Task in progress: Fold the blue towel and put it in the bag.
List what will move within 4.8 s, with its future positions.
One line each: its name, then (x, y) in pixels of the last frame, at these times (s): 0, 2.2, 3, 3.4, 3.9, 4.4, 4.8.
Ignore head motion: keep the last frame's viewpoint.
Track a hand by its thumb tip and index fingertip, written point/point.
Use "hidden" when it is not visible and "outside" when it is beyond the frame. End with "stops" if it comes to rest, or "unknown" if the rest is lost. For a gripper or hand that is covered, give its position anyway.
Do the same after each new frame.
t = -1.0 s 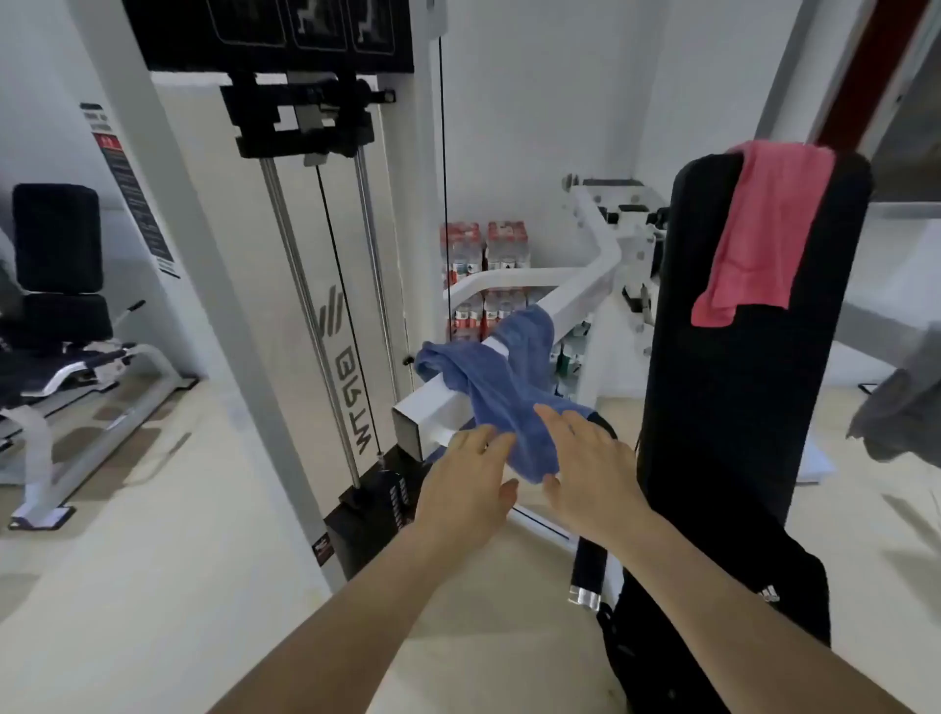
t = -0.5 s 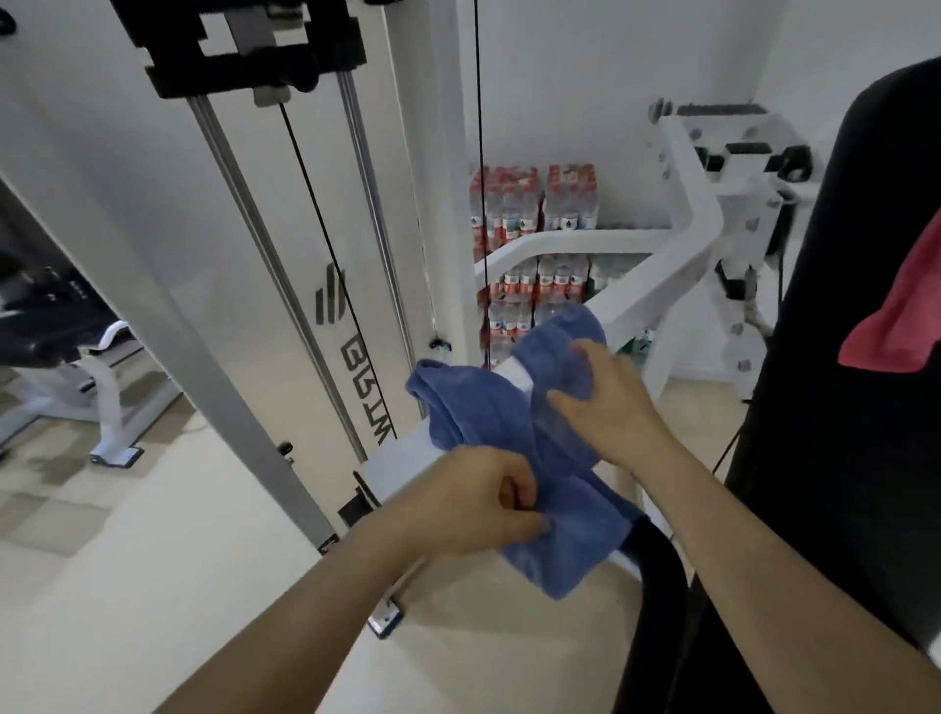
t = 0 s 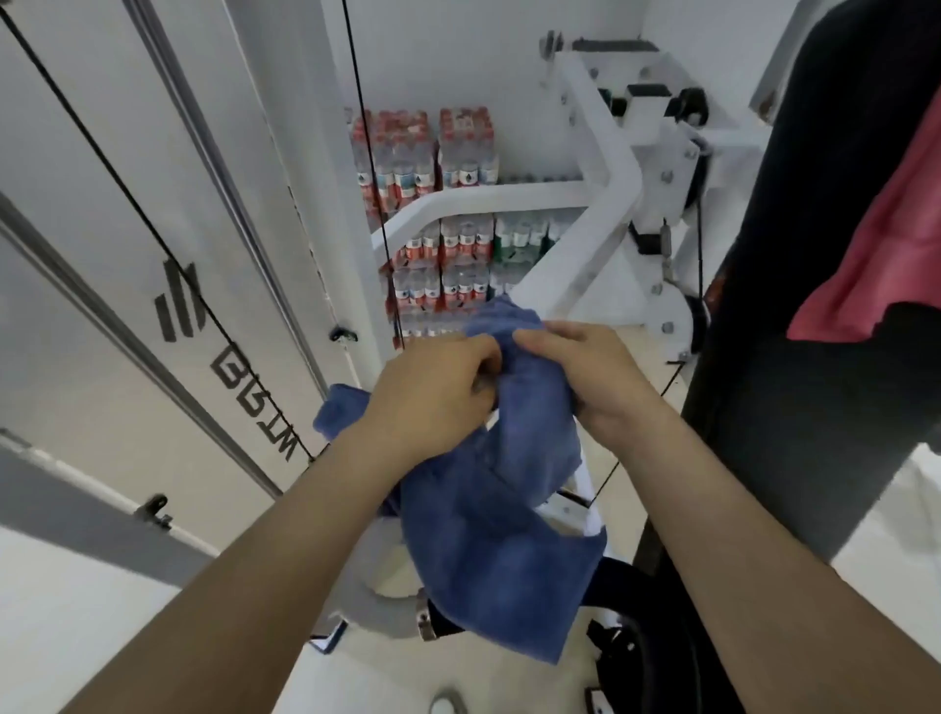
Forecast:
left hand: (488, 378)/(493, 373) outside unknown

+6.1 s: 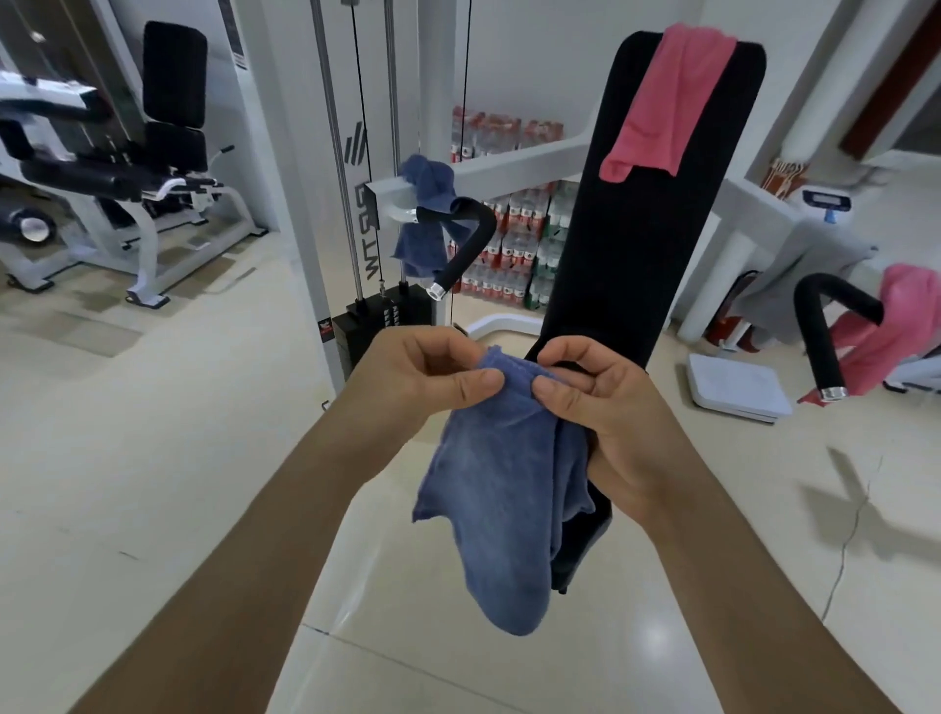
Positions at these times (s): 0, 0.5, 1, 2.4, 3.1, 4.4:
blue towel: (504, 478) (437, 379) (515, 331) (563, 253) (558, 264) (542, 232)
left hand: (501, 379)/(500, 375) (441, 221)/(443, 213) (403, 264)/(406, 248) (524, 228)/(547, 224) (591, 207)/(571, 220) (525, 189)/(519, 195)
right hand: (540, 386)/(536, 359) (508, 447)/(515, 463) (618, 300)/(623, 303) (603, 230)/(601, 228) (588, 206)/(584, 202) (600, 174)/(594, 167)

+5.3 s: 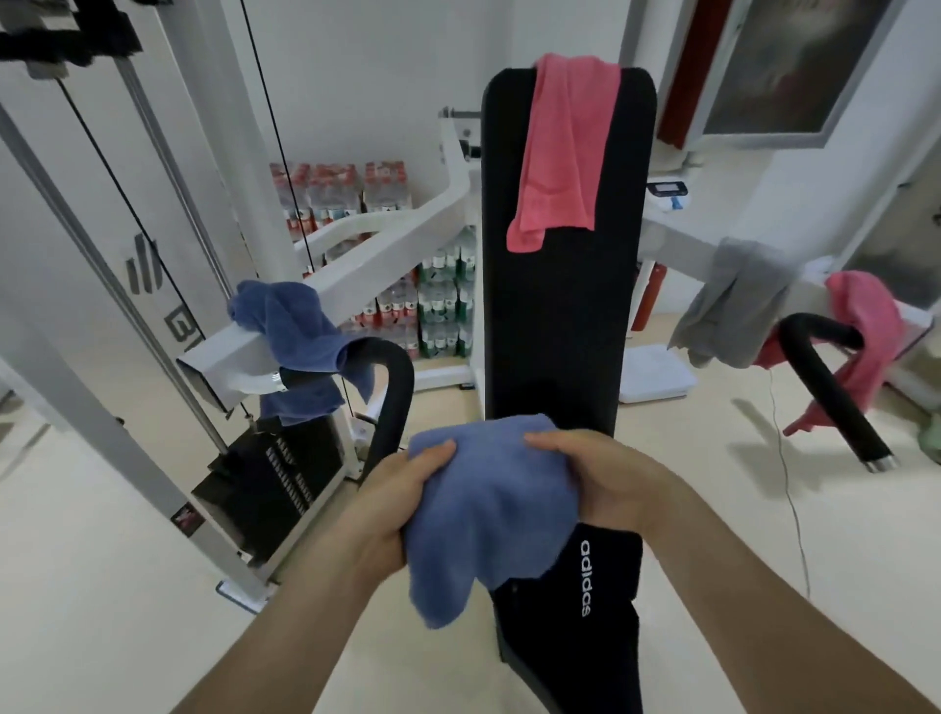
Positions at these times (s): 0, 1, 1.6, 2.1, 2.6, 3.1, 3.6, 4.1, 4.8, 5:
blue towel: (490, 505) (594, 357) (615, 338) (629, 315) (590, 354) (600, 398) (601, 436) (658, 399) (624, 544) (617, 557)
black Adidas bag: (576, 577) (576, 577) (576, 577) (576, 577) (576, 577) (576, 577) (576, 577) (571, 508) (593, 528) (594, 531)
left hand: (451, 444)/(462, 457) (580, 302)/(592, 302) unknown
right hand: (519, 437)/(503, 445) (622, 337)/(611, 305) (645, 305)/(639, 264) (636, 352)/(610, 334) (632, 346)/(590, 353) (650, 379)/(632, 366) (636, 460)/(616, 433) (683, 402)/(666, 375) (657, 529)/(618, 532) (640, 547)/(616, 547)

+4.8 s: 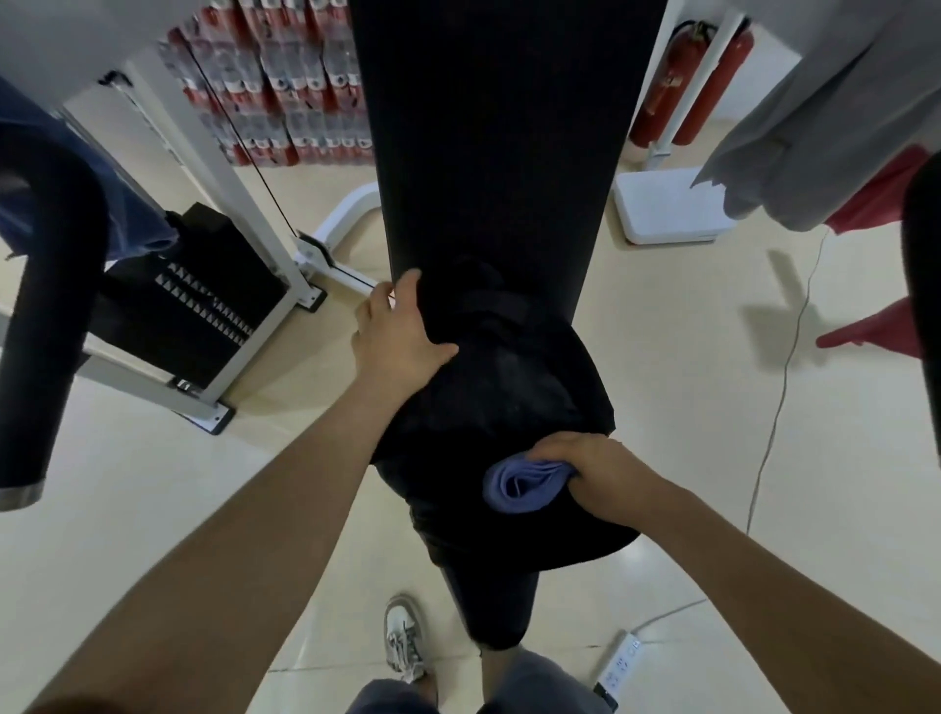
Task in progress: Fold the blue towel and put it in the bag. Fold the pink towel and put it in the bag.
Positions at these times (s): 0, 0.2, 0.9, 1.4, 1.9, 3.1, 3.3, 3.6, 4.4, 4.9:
blue towel: (525, 483) (514, 496) (457, 426) hidden hidden hidden hidden hidden hidden hidden
black Adidas bag: (497, 449) (505, 445) (504, 402) (491, 394) (480, 458) hidden hidden hidden hidden hidden
left hand: (457, 350)/(417, 285) (494, 365)/(463, 330) (449, 292)/(443, 274) (519, 404)/(511, 391) (406, 371)/(434, 363) outside outside outside unknown
right hand: (573, 475)/(525, 463) (547, 489)/(516, 482) (498, 425)/(485, 411) (544, 471)/(516, 394) (503, 366)/(491, 319) outside outside outside outside outside/(910, 625)

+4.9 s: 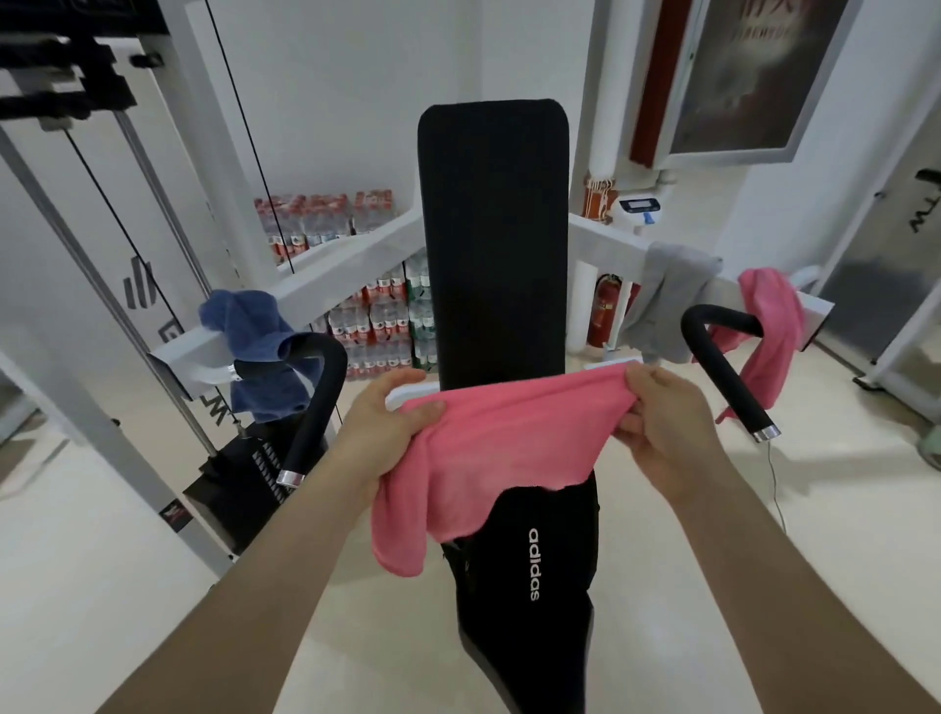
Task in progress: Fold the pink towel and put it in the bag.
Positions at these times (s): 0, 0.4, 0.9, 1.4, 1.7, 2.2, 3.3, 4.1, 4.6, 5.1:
pink towel: (500, 449) (485, 492) (498, 458) (466, 455) (451, 477) (427, 476) (434, 492) (397, 503) (406, 510) (465, 471)
left hand: (449, 397)/(432, 368) (469, 402)/(489, 363) (463, 353)/(426, 380) (368, 430)/(358, 436) (401, 390)/(405, 354) (324, 349)/(333, 377) (407, 432)/(414, 371) (400, 373)/(392, 358) (408, 375)/(396, 368) (432, 453)/(434, 387)
right hand: (629, 370)/(612, 373) (491, 436)/(534, 356) (548, 376)/(519, 347) (552, 350)/(566, 373) (456, 370)/(464, 386) (457, 410)/(457, 422) (382, 385)/(387, 393) (397, 378)/(382, 376) (396, 385)/(379, 395) (475, 323)/(443, 326)

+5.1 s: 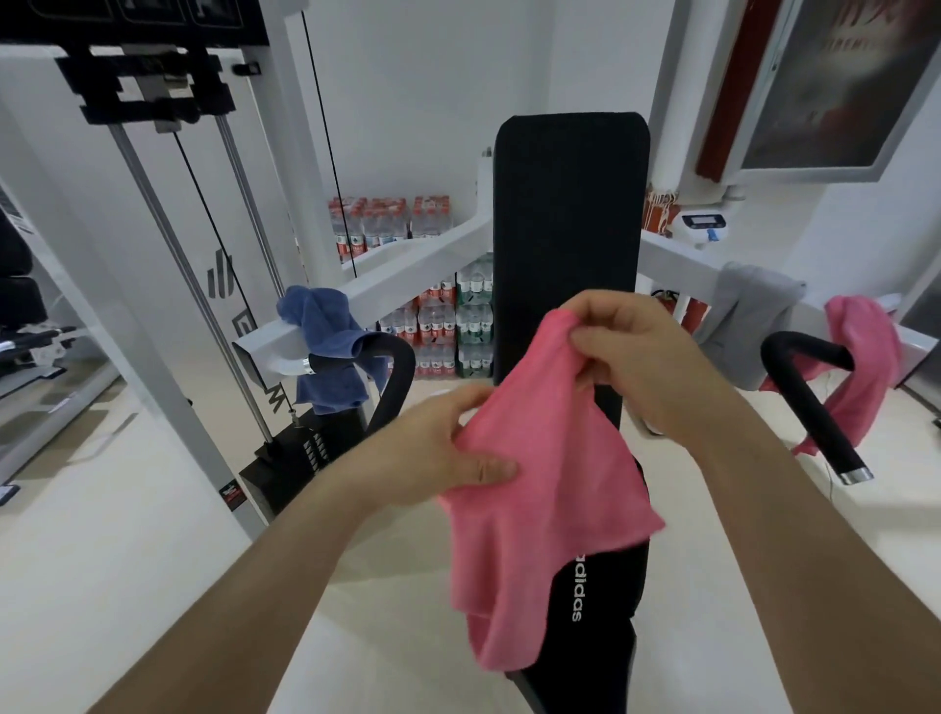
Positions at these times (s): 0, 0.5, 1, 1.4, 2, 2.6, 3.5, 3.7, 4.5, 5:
pink towel: (541, 486) (537, 427) (487, 453) (502, 457) (533, 487) (530, 479) (544, 460) (558, 503) (493, 438) (464, 401)
left hand: (522, 466)/(521, 398) (428, 429)/(406, 443) (387, 375)/(374, 383) (365, 387)/(369, 406) (463, 366)/(478, 368) (561, 354)/(549, 354) (519, 384)/(471, 387) (512, 379)/(461, 402) (532, 273)/(491, 318) (464, 215)/(452, 251)
right hand: (572, 338)/(544, 340) (621, 328)/(600, 325) (630, 339)/(624, 333) (591, 355)/(583, 352) (584, 347)/(578, 357) (563, 340)/(534, 355) (579, 350)/(567, 330) (538, 355)/(530, 344) (517, 453)/(497, 424) (503, 456)/(526, 407)

